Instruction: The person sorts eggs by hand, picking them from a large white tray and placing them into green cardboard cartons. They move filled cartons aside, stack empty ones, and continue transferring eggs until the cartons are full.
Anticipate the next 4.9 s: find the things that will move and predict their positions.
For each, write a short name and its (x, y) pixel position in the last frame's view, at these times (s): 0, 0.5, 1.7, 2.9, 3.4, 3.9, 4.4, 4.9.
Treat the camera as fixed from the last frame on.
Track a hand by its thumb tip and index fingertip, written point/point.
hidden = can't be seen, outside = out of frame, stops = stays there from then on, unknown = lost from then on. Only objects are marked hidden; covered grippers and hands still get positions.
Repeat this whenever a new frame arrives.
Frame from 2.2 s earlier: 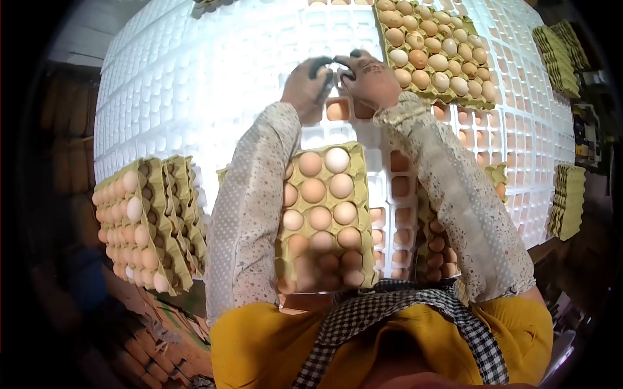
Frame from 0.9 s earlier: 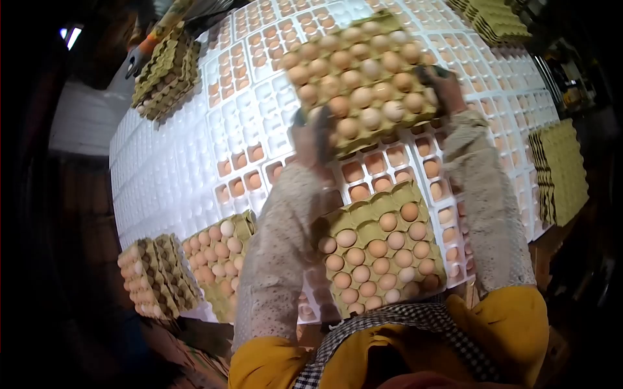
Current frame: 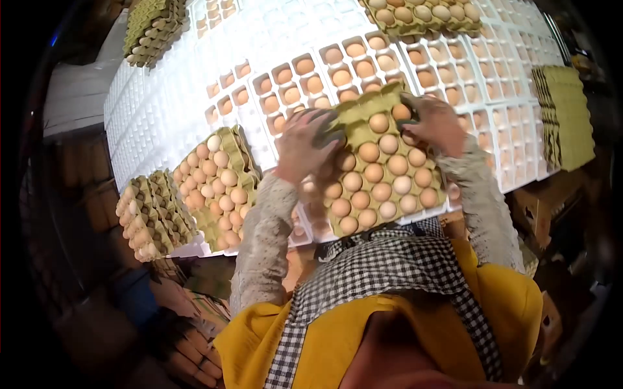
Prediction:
brown egg: hidden hidden (300, 157) (300, 157) (289, 182) (285, 205) (302, 199) hidden
brown egg: hidden hidden (322, 180) (322, 180) (322, 180) (288, 212) (293, 177) hidden
brown egg: hidden hidden (386, 143) (386, 143) (415, 146) (449, 151) (381, 162) hidden
brown egg: hidden hidden hidden hidden (447, 170) (463, 174) hidden hidden
brown egg: (379, 123) hidden (337, 28) hidden hidden hidden hidden hidden
left hand: (335, 140)/(334, 111) (307, 142)/(305, 131) (320, 109)/(305, 91) (319, 126)/(318, 97) (290, 161)/(290, 143) (289, 189)/(294, 161) (312, 195)/(306, 176) (265, 50)/(255, 44)
right hand: (407, 119)/(407, 94) (428, 139)/(430, 123) (347, 36)/(356, 20) (410, 135)/(413, 112) (443, 148)/(439, 137) (457, 163)/(442, 143) (390, 165)/(385, 143) (304, 20)/(308, 7)

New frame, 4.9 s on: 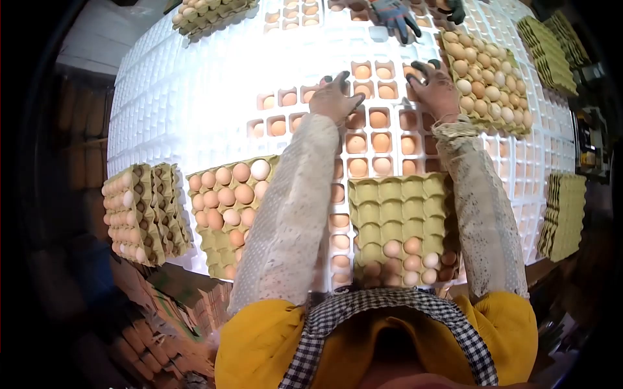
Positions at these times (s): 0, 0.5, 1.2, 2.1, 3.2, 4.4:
left hand: (355, 90)/(342, 75) (266, 59)/(260, 50) (327, 95)/(322, 74) (387, 265)/(401, 246) (390, 281)/(392, 268) (234, 90)/(229, 83)
right hand: (407, 78)/(411, 65) (300, 63)/(298, 47) (402, 122)/(402, 104) (423, 260)/(428, 242) (458, 263)/(458, 257) (250, 88)/(245, 73)

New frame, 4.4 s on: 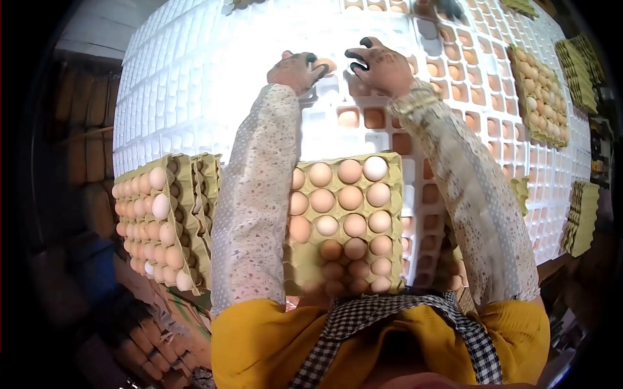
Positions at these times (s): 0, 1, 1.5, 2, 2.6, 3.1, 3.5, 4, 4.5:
left hand: (320, 66)/(307, 58) (329, 78)/(327, 62) (357, 63)/(343, 50) (463, 138)/(458, 110) (484, 284)/(485, 265) (459, 282)/(459, 259) (453, 281)/(456, 259) (450, 278)/(454, 255) (453, 279)/(459, 260)
right hand: (356, 68)/(350, 47) (520, 195)/(520, 180) (529, 267)/(535, 255) (511, 275)/(518, 262) (499, 284)/(506, 264) (472, 289)/(476, 280) (493, 288)/(496, 279) (464, 291)/(471, 286) (458, 292)/(469, 277)

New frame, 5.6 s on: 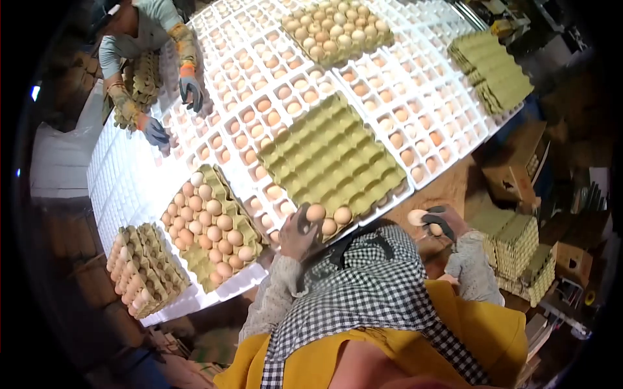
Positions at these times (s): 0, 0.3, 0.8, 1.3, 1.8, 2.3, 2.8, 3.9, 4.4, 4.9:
green cardboard egg carton: (331, 165) (331, 165) (331, 165) (331, 165) (331, 165) (331, 165) (331, 165) (331, 165) (327, 167) (374, 120)
brown egg: (315, 213) (315, 213) (316, 217) (316, 220) (315, 213) (301, 240) (148, 174) hidden hidden hidden
brown egg: (328, 227) (328, 227) (328, 227) (328, 227) (328, 227) (328, 227) (328, 227) (328, 227) (328, 227) (361, 174)
brown egg: (343, 216) (343, 216) (343, 216) (343, 216) (343, 216) (341, 216) (172, 168) hidden hidden hidden
pale egg: (418, 217) (426, 130) hidden hidden hidden hidden hidden hidden hidden hidden
brown egg: (436, 229) (446, 144) outside (358, 4) hidden hidden hidden hidden hidden hidden
left hand: (317, 225)/(304, 205) (317, 226)/(304, 206) (318, 227)/(305, 206) (318, 229)/(306, 211) (316, 227)/(302, 207) (297, 255)/(284, 235) (149, 178)/(146, 178) (230, 269)/(227, 255) (378, 306)/(370, 295) (409, 308)/(394, 301)
right hand: (427, 218)/(423, 218) (438, 128)/(434, 136) (352, 12)/(349, 16) (346, 16)/(341, 18) (356, 182)/(341, 168) (351, 220)/(333, 204) (168, 173)/(169, 163) (374, 139)/(379, 119) (380, 153)/(379, 135) (428, 115)/(428, 99)

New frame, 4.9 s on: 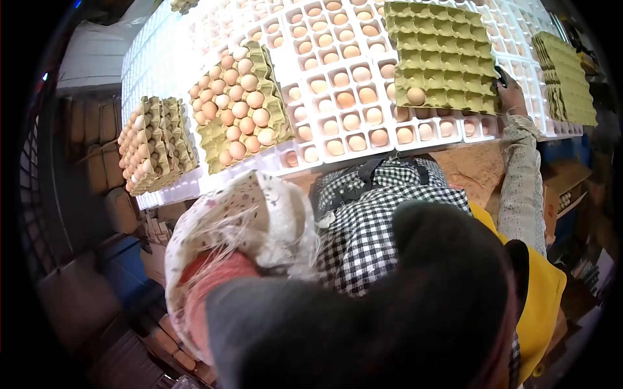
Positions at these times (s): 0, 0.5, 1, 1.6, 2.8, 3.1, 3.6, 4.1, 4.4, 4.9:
green cardboard egg carton: (238, 107) (238, 107) (238, 107) (240, 110) (347, 79) stops
pale egg: (240, 53) (240, 53) (240, 53) (239, 54) (370, 14) hidden hidden hidden hidden hidden
brown egg: hidden hidden hidden hidden (326, 24) (324, 24) (324, 24) (283, 10) (247, 37) (215, 68)
brown egg: hidden hidden hidden hidden (355, 37) (354, 36) (354, 36) (354, 36) (349, 31) (231, 53)
left hand: (445, 230)/(428, 214) (298, 181)/(299, 163) (249, 192)/(247, 186) (202, 138)/(206, 136) (291, 99)/(285, 96) (294, 41)/(288, 21) (295, 13)/(295, 2) (299, 18)/(303, 3) (322, 47)/(320, 32) (222, 73)/(213, 68)
right hand: (498, 78)/(503, 64) (432, 107)/(433, 81) (285, 173)/(267, 171) (277, 104)/(285, 95) (410, 69)/(418, 53) (364, 16)/(369, 0) (350, 13)/(359, 1) (368, 28)/(362, 18) (360, 36)/(355, 18) (230, 62)/(240, 46)

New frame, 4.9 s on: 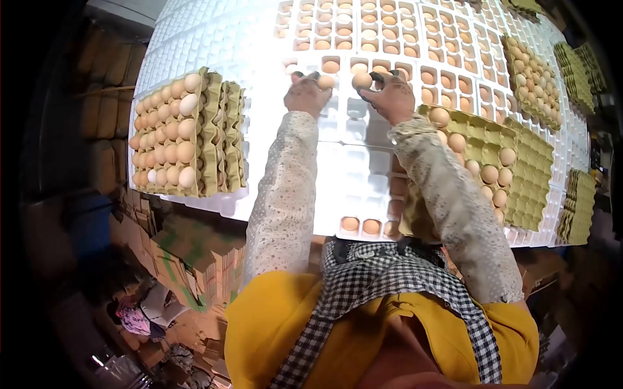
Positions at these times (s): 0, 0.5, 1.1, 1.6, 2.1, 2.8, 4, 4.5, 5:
brown egg: (325, 82) (281, 65) hidden hidden hidden hidden hidden hidden hidden
brown egg: (362, 80) (321, 80) hidden hidden hidden hidden hidden hidden hidden
brown egg: (439, 118) (439, 118) (439, 118) (427, 127) (412, 137) (356, 130) hidden hidden hidden
pale egg: hidden hidden hidden (478, 173) (478, 173) hidden (494, 175) (513, 179) hidden
left hand: (331, 93)/(317, 78) (280, 53)/(281, 46) (381, 101)/(386, 75) (437, 126)/(431, 114) (428, 149)/(425, 126) (357, 144)/(348, 120) (474, 183)/(486, 162) (492, 202)/(491, 182) (469, 205)/(468, 189)
right hand: (364, 95)/(377, 79) (312, 82)/(310, 68) (461, 147)/(465, 122) (547, 171)/(544, 156) (509, 175)/(503, 155) (400, 128)/(398, 127) (501, 189)/(508, 163) (519, 186)/(519, 171) (506, 202)/(504, 197)

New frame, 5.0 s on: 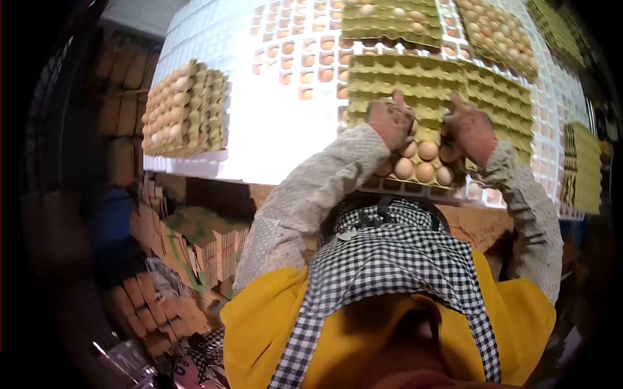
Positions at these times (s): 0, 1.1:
left hand: (405, 135)/(403, 120) (278, 83)/(278, 70)
right hand: (456, 132)/(452, 127) (305, 88)/(308, 77)

